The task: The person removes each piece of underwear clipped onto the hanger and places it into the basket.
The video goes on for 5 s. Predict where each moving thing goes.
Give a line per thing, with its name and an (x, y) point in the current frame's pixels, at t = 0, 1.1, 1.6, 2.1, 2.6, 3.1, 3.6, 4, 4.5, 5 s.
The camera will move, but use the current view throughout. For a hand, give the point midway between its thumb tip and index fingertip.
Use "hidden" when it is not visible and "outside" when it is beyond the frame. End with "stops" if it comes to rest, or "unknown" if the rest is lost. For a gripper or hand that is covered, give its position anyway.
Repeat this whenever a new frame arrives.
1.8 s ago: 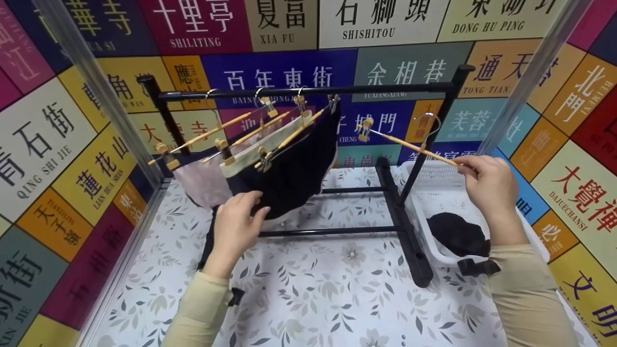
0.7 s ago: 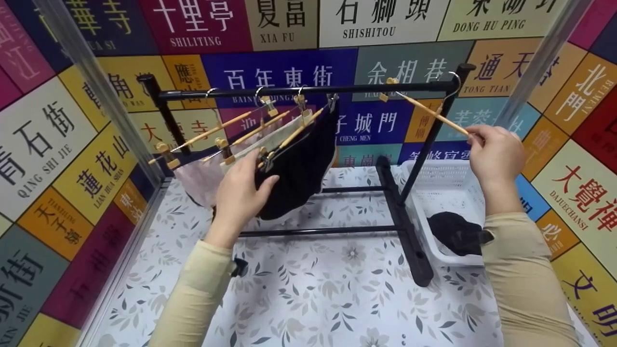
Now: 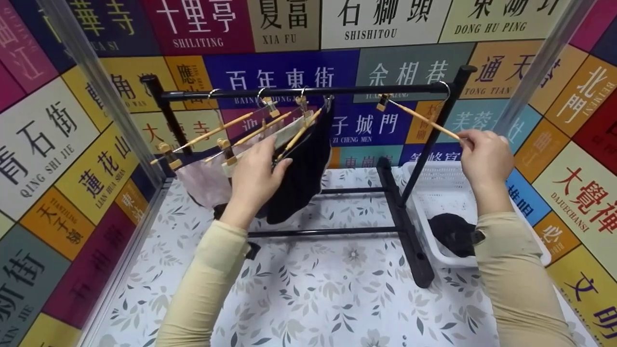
wooden clip hanger: (302, 131) (302, 130) (303, 131) (306, 128) (312, 135) (318, 164) (326, 187) (328, 200) (328, 206) (326, 209)
black underwear with lettered waistband: (301, 176) (302, 178) (303, 176) (309, 174) (315, 179) (320, 202) (327, 226) (328, 233) (329, 243) (328, 239)
left hand: (289, 143) (284, 147) (282, 145) (281, 142) (284, 148) (288, 172) (294, 193) (294, 202) stops
right hand: (467, 133) (467, 135) (452, 133) (439, 135) (427, 141) (416, 152) (402, 173) (394, 183) (393, 189) (391, 196)

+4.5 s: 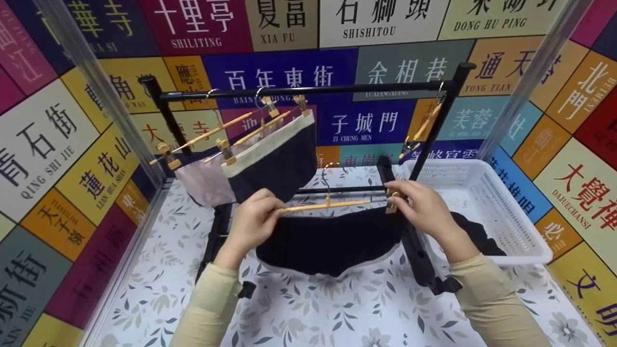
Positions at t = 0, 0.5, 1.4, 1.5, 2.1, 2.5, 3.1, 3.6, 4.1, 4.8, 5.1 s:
wooden clip hanger: (328, 205) (325, 208) (326, 214) (326, 215) (325, 219) (326, 220) stops
black underwear with lettered waistband: (329, 242) (328, 238) (327, 246) (327, 247) (327, 248) (327, 249) (327, 249) (322, 255) stops
left hand: (292, 205) (290, 204) (293, 210) (293, 211) (293, 215) (295, 217) (295, 216) (296, 216) stops
right hand: (392, 188) (391, 194) (388, 204) (388, 205) (386, 209) (386, 211) (386, 211) (387, 209) (387, 207) (374, 209) (366, 214)

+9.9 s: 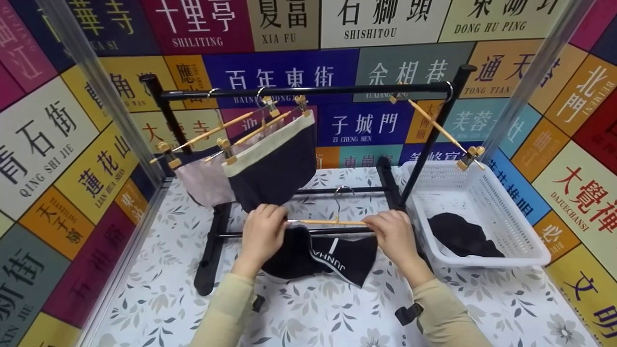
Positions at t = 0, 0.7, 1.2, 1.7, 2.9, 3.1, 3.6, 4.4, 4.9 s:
wooden clip hanger: (337, 222) (336, 226) (334, 227) (331, 227) (318, 224) (312, 223) (303, 223) (296, 229) (293, 231)
left hand: (294, 210) (308, 213) (318, 218) (315, 220) (302, 218) (297, 218) (289, 220) (281, 226) (278, 229)
right hand: (371, 218) (369, 220) (367, 221) (365, 221) (358, 222) (354, 226) (342, 240) (334, 250) (329, 254)

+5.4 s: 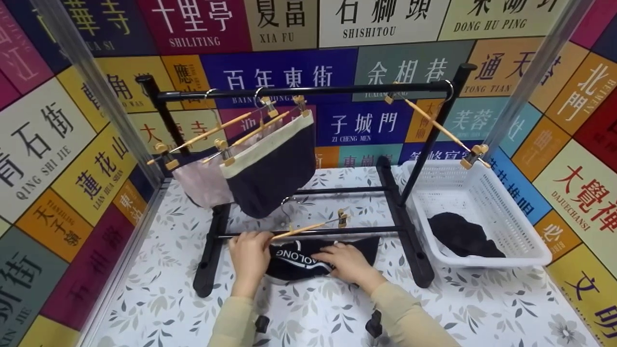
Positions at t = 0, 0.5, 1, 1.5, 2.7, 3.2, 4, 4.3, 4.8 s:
wooden clip hanger: (291, 233) (291, 233) (291, 233) (290, 235) (295, 235) (299, 234) (299, 224) (300, 218) (303, 212)
black underwear with lettered waistband: (312, 259) (313, 262) (315, 263) (319, 265) (368, 244) (403, 223) (458, 210) (467, 209) (462, 223)
left hand: (277, 232) (277, 231) (277, 232) (277, 234) (282, 238) (286, 236) (285, 222) (286, 217) (289, 210)
right hand: (327, 259) (329, 261) (332, 263) (338, 261) (393, 222) (433, 205) (494, 190) (503, 189) (493, 205)

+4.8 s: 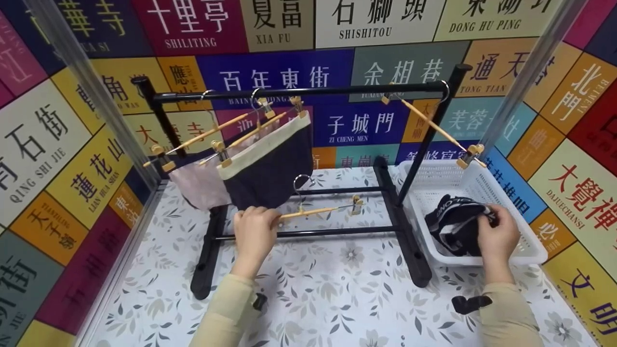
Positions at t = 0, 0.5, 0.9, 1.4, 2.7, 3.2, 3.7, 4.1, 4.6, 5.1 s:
wooden clip hanger: (301, 213) (306, 204) (308, 192) (307, 168) (300, 127) stops
black underwear with lettered waistband: (459, 223) (447, 232) (445, 229) (444, 230) (444, 224) (454, 233) stops
left hand: (287, 211) (290, 200) (290, 187) (287, 165) (280, 126) (283, 125) (283, 126) (280, 133) (279, 138) (280, 141)
right hand: (490, 205) (464, 217) (451, 231) (450, 238) (442, 226) (420, 222) (399, 222) (387, 225) (379, 224) (371, 223)

